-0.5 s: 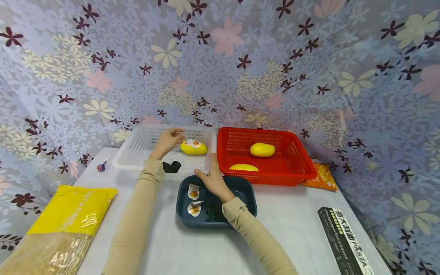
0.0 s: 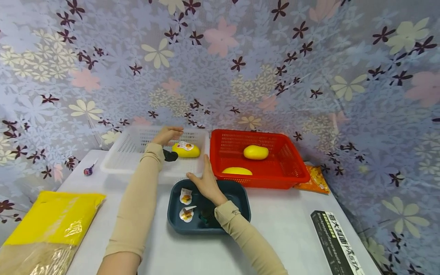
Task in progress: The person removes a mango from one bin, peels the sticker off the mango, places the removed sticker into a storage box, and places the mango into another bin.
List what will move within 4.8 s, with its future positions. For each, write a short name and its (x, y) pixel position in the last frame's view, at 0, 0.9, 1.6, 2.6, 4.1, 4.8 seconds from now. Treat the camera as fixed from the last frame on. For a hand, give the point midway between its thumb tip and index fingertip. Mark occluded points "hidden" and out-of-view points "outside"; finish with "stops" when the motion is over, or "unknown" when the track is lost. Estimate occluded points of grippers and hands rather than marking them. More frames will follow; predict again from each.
yellow mango: (186, 150) (187, 151) (187, 154) (189, 168) (207, 261) (206, 257)
white fruit sticker: (186, 146) (187, 146) (188, 149) (188, 166) (207, 258) (205, 256)
left hand: (189, 130) (192, 144) (195, 150) (194, 166) (211, 254) (207, 251)
right hand: (203, 163) (203, 164) (202, 164) (203, 164) (209, 185) (214, 244)

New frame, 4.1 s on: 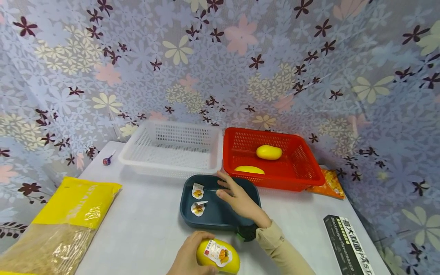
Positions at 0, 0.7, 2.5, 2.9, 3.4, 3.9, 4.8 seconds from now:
white fruit sticker: (218, 254) (217, 251) (241, 265) (224, 205) (220, 205) (221, 206) (216, 208)
left hand: (222, 250) (218, 247) (244, 242) (228, 192) (227, 193) (228, 196) (221, 197)
right hand: (223, 182) (225, 240) unknown

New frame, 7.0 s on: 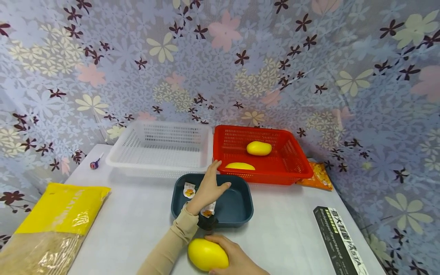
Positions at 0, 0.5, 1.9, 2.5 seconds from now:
yellow mango: (208, 256) (224, 245) (249, 149) (234, 152)
left hand: (231, 171) (234, 164) (233, 158) (233, 158)
right hand: (212, 249) (227, 240) (254, 147) (246, 139)

